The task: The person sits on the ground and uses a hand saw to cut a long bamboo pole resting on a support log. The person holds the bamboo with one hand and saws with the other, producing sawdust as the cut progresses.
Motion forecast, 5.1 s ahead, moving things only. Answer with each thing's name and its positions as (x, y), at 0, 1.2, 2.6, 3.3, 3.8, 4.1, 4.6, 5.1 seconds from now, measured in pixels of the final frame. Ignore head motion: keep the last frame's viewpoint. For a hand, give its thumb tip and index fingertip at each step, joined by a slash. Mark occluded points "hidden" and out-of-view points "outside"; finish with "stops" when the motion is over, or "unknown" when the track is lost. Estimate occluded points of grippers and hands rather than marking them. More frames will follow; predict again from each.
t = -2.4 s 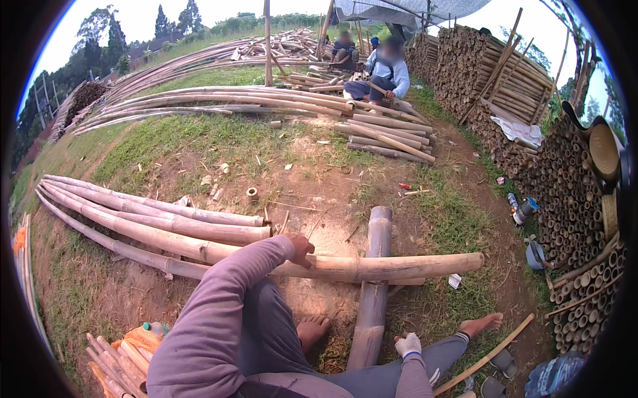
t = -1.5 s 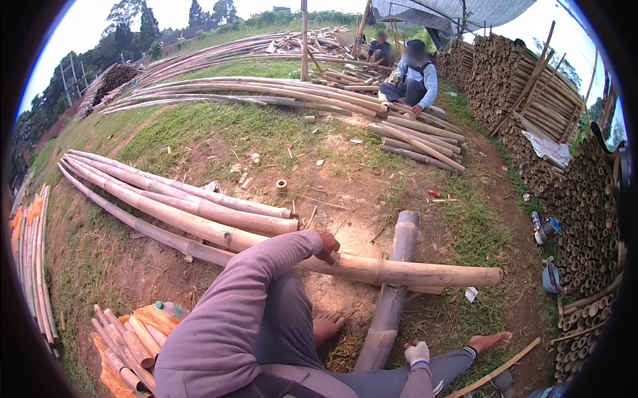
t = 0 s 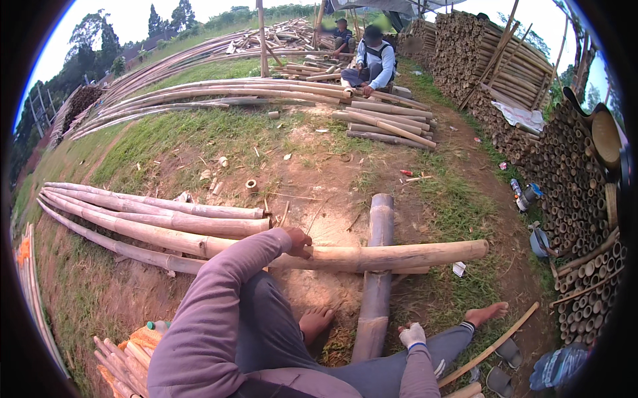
long pale bamboo pole: (221, 249) (277, 258) (211, 249) (221, 249) (272, 257) (303, 255) (299, 256) (273, 258)
left hand: (310, 261)/(308, 245) (309, 261)/(307, 244) (307, 262)/(304, 245) (311, 262)/(309, 247) (302, 260)/(300, 244) (305, 259)/(303, 241) (289, 266)/(289, 241) (299, 266)/(300, 244)
right hand: (400, 329)/(407, 326) (398, 329)/(406, 326) (397, 328)/(405, 325) (402, 329)/(410, 326) (417, 319)/(425, 315) (458, 372)/(459, 373) (411, 382)/(412, 386) (493, 291)/(501, 306)

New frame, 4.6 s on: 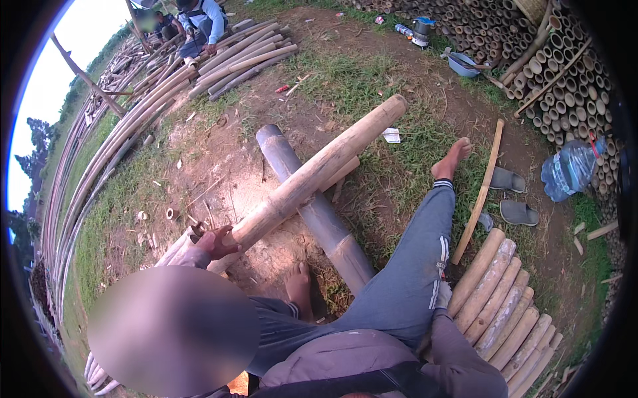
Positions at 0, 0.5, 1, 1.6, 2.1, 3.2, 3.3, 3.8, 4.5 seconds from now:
long pale bamboo pole: (244, 234) (226, 253) (232, 249) (205, 267) (223, 257) (229, 256) (228, 253) (240, 244) (239, 245)
hand saw with orange handle: hidden hidden (478, 244) (394, 194) (349, 206) (320, 227) (317, 224) (318, 219) (327, 230)
left hand: (241, 250)/(229, 227) (248, 244)/(238, 222) (258, 236)/(247, 215) (263, 244)/(250, 208) (259, 239)/(246, 222) (263, 246)/(247, 219) (254, 230)/(242, 210) (291, 190)/(281, 191) (293, 195)/(281, 195)
right hand: (438, 267)/(442, 269) (455, 140)/(475, 149) (438, 186)/(448, 185) (411, 229)/(415, 229) (375, 252)/(383, 252) (344, 258)/(351, 240) (342, 257)/(348, 234) (346, 258)/(353, 235) (360, 274)/(366, 249)

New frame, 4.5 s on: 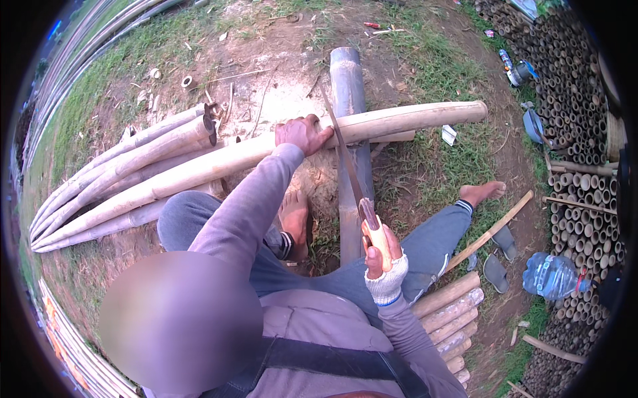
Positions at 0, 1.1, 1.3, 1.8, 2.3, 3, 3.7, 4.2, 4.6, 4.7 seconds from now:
long pale bamboo pole: (244, 154) (241, 155) (243, 156) (273, 138) (243, 158) (200, 166) (176, 174) (199, 166) (206, 167) (206, 167)
hand saw with orange handle: (357, 187) (354, 178) (357, 198) (347, 141) (342, 169) (346, 131) (351, 132) (348, 137) (345, 138) (343, 139)
left hand: (330, 130)/(313, 123) (331, 135)/(314, 123) (325, 155)/(313, 127) (301, 158)/(306, 115) (295, 175)/(303, 136) (302, 157)/(303, 125) (241, 155)/(238, 144) (255, 170)/(249, 135) stops
right hand: (370, 248)/(383, 226) (368, 237)/(377, 218) (369, 263)/(376, 241) (341, 202)/(364, 175) (351, 236)/(366, 208) (365, 188)/(369, 173) (369, 179)/(372, 165) (360, 185)/(372, 180) (354, 191)/(367, 182) (351, 192)/(364, 185)

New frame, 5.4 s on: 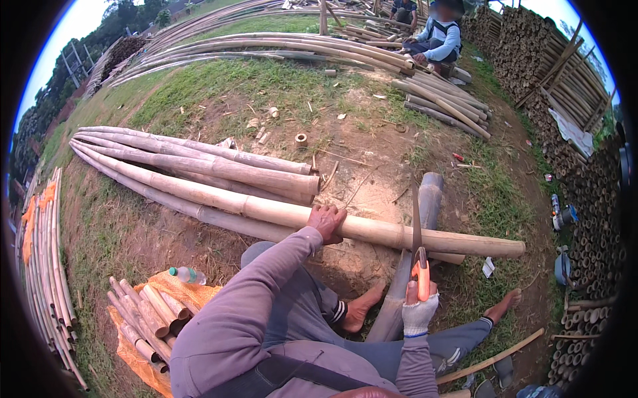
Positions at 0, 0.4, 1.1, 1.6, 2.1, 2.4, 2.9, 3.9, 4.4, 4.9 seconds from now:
long pale bamboo pole: (289, 215) (286, 213) (283, 213) (284, 214) (285, 213) (285, 214) (305, 220) (314, 220) (308, 218) (294, 215)
left hand: (339, 240)/(342, 215) (340, 239)/(344, 214) (339, 237)/(344, 215) (340, 238)/(344, 214) (339, 235)/(343, 216) (340, 240)/(344, 215) (352, 244)/(357, 217) (350, 239)/(355, 217) (353, 239)/(354, 219) (356, 240)/(360, 221)
right hand: (412, 283)/(419, 284) (412, 285)/(417, 286) (414, 283)/(418, 286) (414, 284)/(418, 287) (414, 283)/(418, 287) (414, 285)/(418, 285) (415, 282)/(425, 270) (411, 278)/(424, 266) (410, 283)/(422, 271) (426, 279)/(431, 267)

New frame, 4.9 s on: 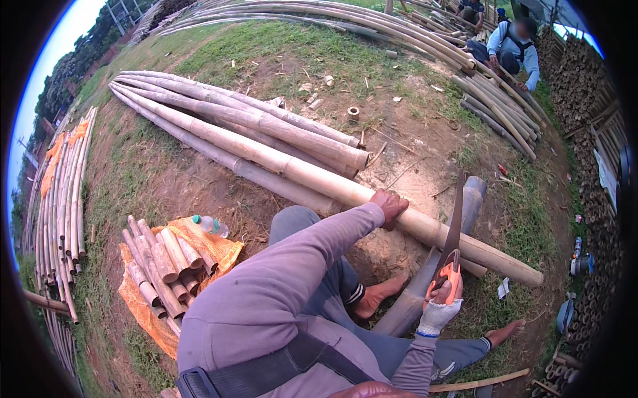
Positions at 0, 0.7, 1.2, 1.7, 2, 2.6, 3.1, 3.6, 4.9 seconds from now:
long pale bamboo pole: (334, 186) (347, 192) (350, 192) (350, 192) (350, 191) (348, 191) (346, 190) (351, 192) (353, 193)
hand saw with orange handle: (454, 239) (454, 240) (454, 243) (454, 242) (453, 242) (454, 241) (457, 235) (451, 254) (443, 273)
right hand: (450, 282)/(457, 271) (446, 279)/(453, 270) (443, 281)/(454, 271) (442, 281)/(453, 271) (440, 281)/(450, 272) (443, 284)/(453, 273) (452, 272)/(458, 261) (442, 289)/(451, 279) (428, 315)/(442, 305)

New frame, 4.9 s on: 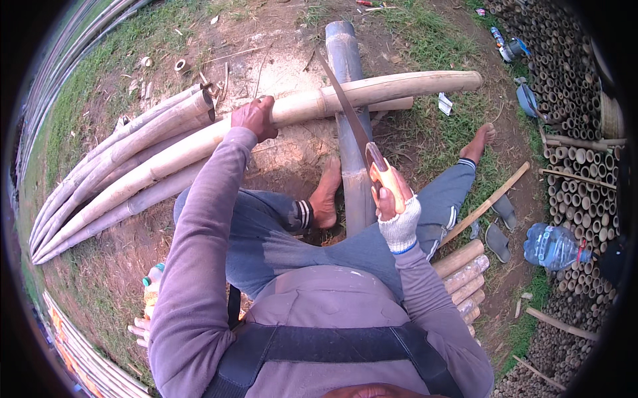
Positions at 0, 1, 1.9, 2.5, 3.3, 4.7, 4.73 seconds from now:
hand saw with orange handle: (362, 136) (348, 97) (360, 135) (354, 114) (345, 91) (379, 175) (379, 172)
right hand: (380, 189)/(388, 168) (363, 130)/(373, 114) (380, 186)/(384, 169) (376, 162)/(378, 150) (360, 126)/(369, 116) (400, 231)/(401, 236) (398, 218)/(398, 222)

